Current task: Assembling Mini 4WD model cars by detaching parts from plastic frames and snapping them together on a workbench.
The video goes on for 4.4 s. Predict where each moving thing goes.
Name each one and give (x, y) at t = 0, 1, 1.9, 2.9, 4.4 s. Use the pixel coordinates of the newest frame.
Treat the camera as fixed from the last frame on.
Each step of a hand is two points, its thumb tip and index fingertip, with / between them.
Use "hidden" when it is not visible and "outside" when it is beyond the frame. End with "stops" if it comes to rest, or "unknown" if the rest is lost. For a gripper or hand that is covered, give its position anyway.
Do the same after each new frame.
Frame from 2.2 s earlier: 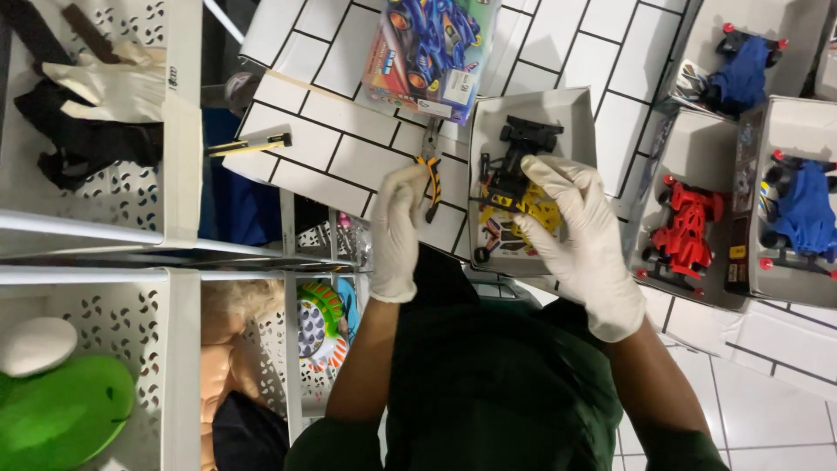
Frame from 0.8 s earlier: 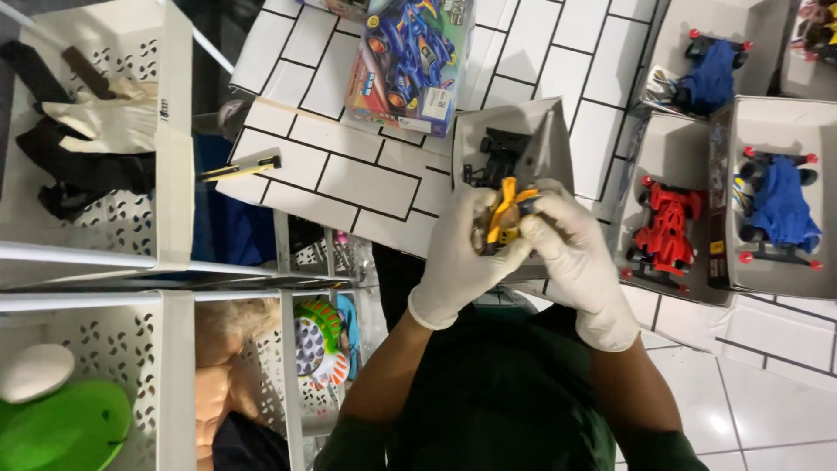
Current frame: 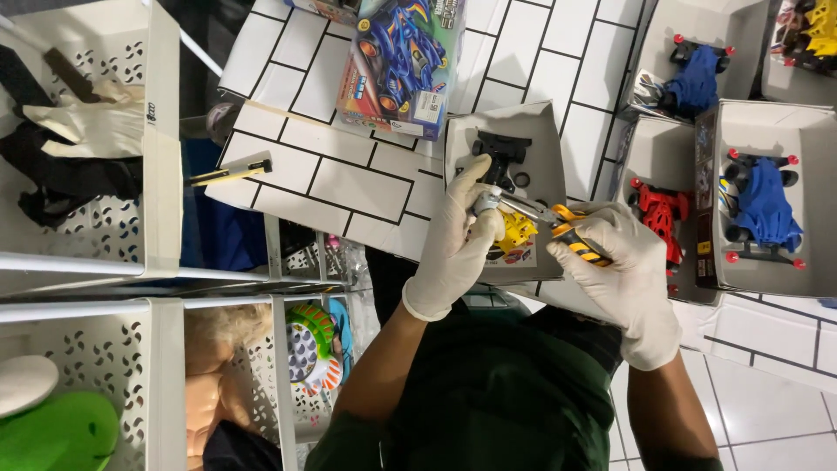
yellow-handled pliers: (556, 224) (598, 236) (439, 213) (385, 190) (385, 190)
black car chassis: (497, 161) (497, 161) (497, 161) (484, 167) (512, 193)
left hand: (494, 220)/(488, 157) (511, 180)/(517, 170) (406, 172)/(431, 177) (453, 165)/(441, 143) (454, 157)/(454, 146)
right hand: (555, 245)/(571, 237) (579, 264)/(604, 263) (509, 233)/(519, 219) (495, 242)/(499, 215) (526, 147)/(536, 149)

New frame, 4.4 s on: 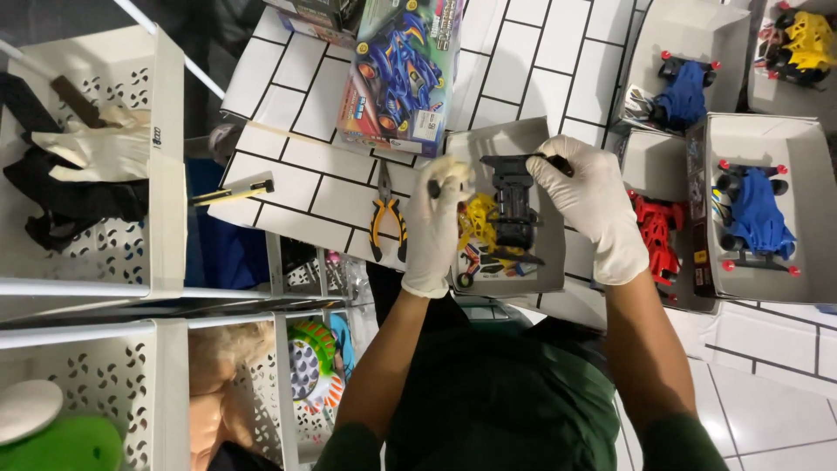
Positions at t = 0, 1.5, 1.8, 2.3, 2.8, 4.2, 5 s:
black car chassis: (511, 207) (478, 188) stops
small black wheel with axle: (434, 190) hidden (496, 225) (504, 222) (521, 217) (517, 218) hidden
left hand: (455, 174)/(453, 163) (477, 204)/(485, 205) (515, 229)/(507, 219) (511, 226)/(509, 222) (518, 225)/(517, 220) (517, 217)/(516, 212) (487, 200)/(469, 198)
right hand: (524, 162)/(534, 164) (542, 211)/(540, 173) (497, 234)/(507, 222) (514, 227)/(525, 213) (532, 223)/(537, 218) (531, 222)/(532, 212) (541, 210)/(532, 197)

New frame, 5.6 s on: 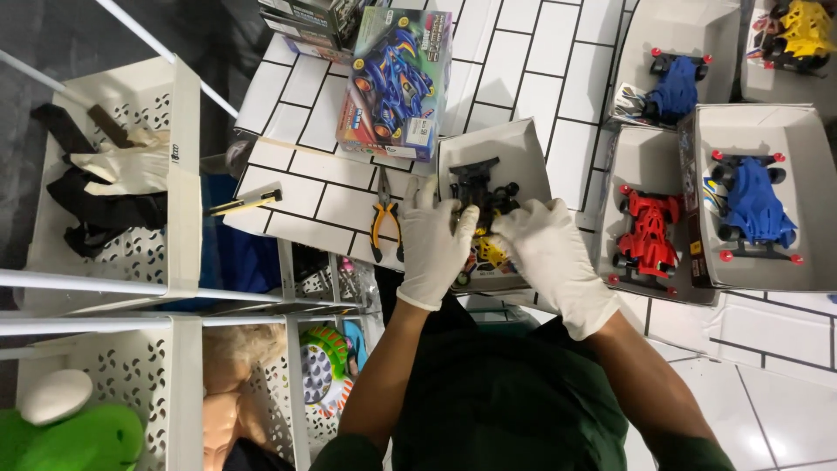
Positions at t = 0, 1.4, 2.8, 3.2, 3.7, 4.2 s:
black car chassis: (475, 194) (490, 194) (493, 184) (507, 188) (496, 194) (495, 199)
left hand: (476, 211)/(458, 210) (512, 221)/(478, 172) (475, 231)/(471, 187) (486, 245)/(482, 210) (438, 224)/(448, 211) (427, 243)/(392, 215)
right hand: (501, 242)/(505, 238) (490, 188)/(481, 164) (495, 172)/(493, 141) (511, 154)/(512, 143) (501, 170)/(499, 148) (517, 196)/(510, 174)

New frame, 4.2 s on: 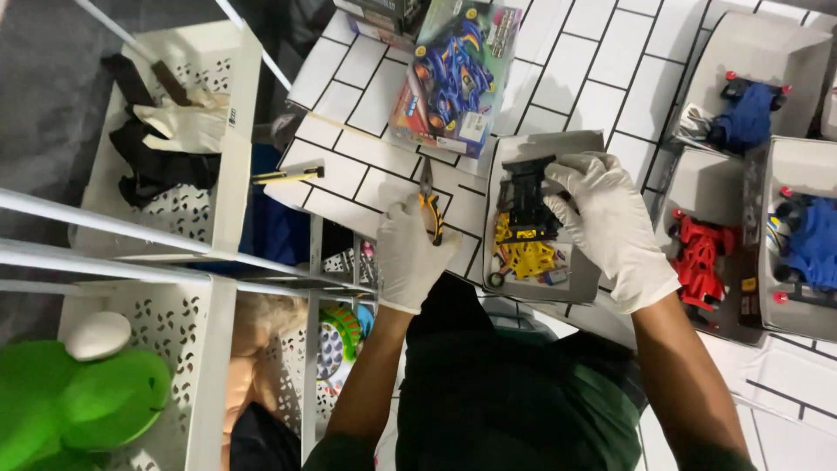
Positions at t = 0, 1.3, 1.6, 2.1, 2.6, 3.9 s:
black car chassis: (528, 199) (513, 192) (528, 178) (491, 189) (519, 216) hidden
yellow car body shell: (526, 251) (526, 251) (528, 234) (474, 228) (493, 251) hidden
gray box tray of loose car parts: (543, 217) (533, 208) (556, 194) (499, 185) (523, 219) hidden
dark red box lid with white car picture: hidden hidden (479, 217) (574, 209) (621, 161) (540, 202)
left hand: (453, 237)/(420, 203) (400, 115)/(385, 117) (429, 170)/(407, 150) (443, 188)/(435, 164) (475, 206)/(466, 184) (504, 283)/(508, 222)
right hand: (552, 199)/(547, 175) (596, 224)/(593, 197) (637, 214)/(637, 189) (566, 244)/(591, 223) (629, 228)/(663, 166) (571, 289)/(572, 233)

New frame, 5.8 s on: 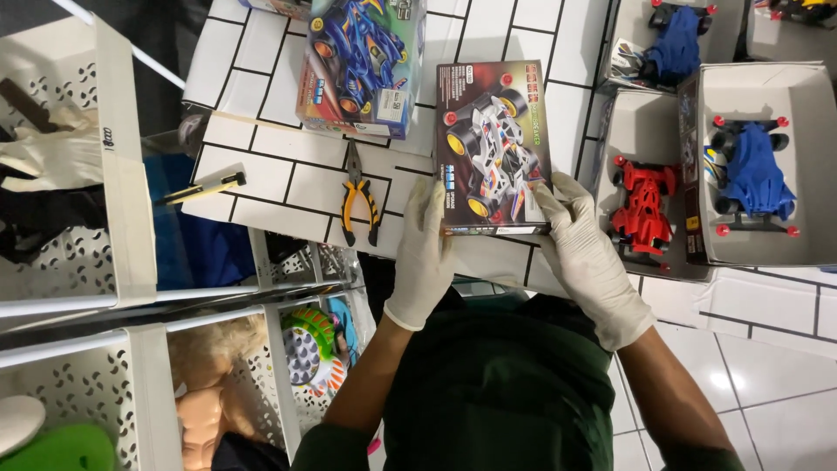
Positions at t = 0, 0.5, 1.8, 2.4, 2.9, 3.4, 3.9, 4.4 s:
dark red box lid with white car picture: (493, 145) (492, 146) (489, 145) (487, 148) (340, 16) (360, 19) (354, 19) (331, 55)
kit box with blue car picture: (362, 55) (362, 55) (362, 55) (362, 55) (362, 55) (362, 55) (361, 130) (337, 159)
left hand: (444, 232)/(443, 182) (451, 234)/(456, 187) (503, 224)/(528, 195) (462, 210)/(433, 162) (324, 83)/(283, 34) (311, 58)/(303, 37) (290, 47)/(292, 40) (271, 87)/(273, 78)
right hand: (545, 239)/(537, 184) (552, 235)/(535, 185) (521, 238)/(533, 233) (512, 228)/(544, 185) (446, 194)/(460, 129) (400, 122)/(417, 53) (386, 86)/(410, 39) (365, 158)/(390, 91)

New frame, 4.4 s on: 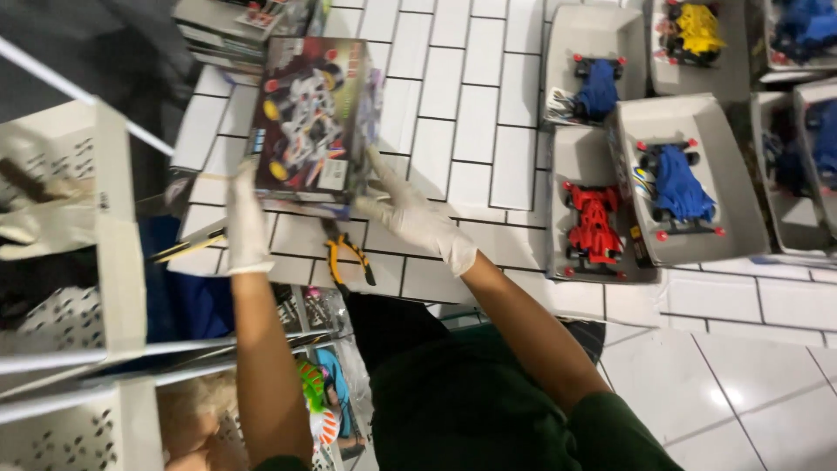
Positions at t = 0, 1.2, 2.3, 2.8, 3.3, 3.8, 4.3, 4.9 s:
kit box with blue car picture: (320, 205) (366, 133) stops
gray box tray with sticker sheet: (688, 179) (472, 205) (450, 238) stops
blue model car with red rollers: (677, 186) (462, 178) (446, 213) (442, 199) (424, 206) (424, 211) (409, 208) (417, 210)
left hand: (259, 147)/(259, 140) (431, 236)/(412, 202) (440, 243)/(413, 225) (439, 224)/(428, 207) (431, 222)/(400, 203) (432, 229)/(406, 208) (423, 224)/(387, 203) (434, 221)/(385, 193)
right hand: (346, 201)/(364, 143) (505, 310)/(498, 295) (459, 246)/(462, 213) (458, 242)/(468, 216) (470, 238)/(483, 238) (474, 240)/(474, 238) (470, 245)/(475, 228) (453, 269)/(459, 251)

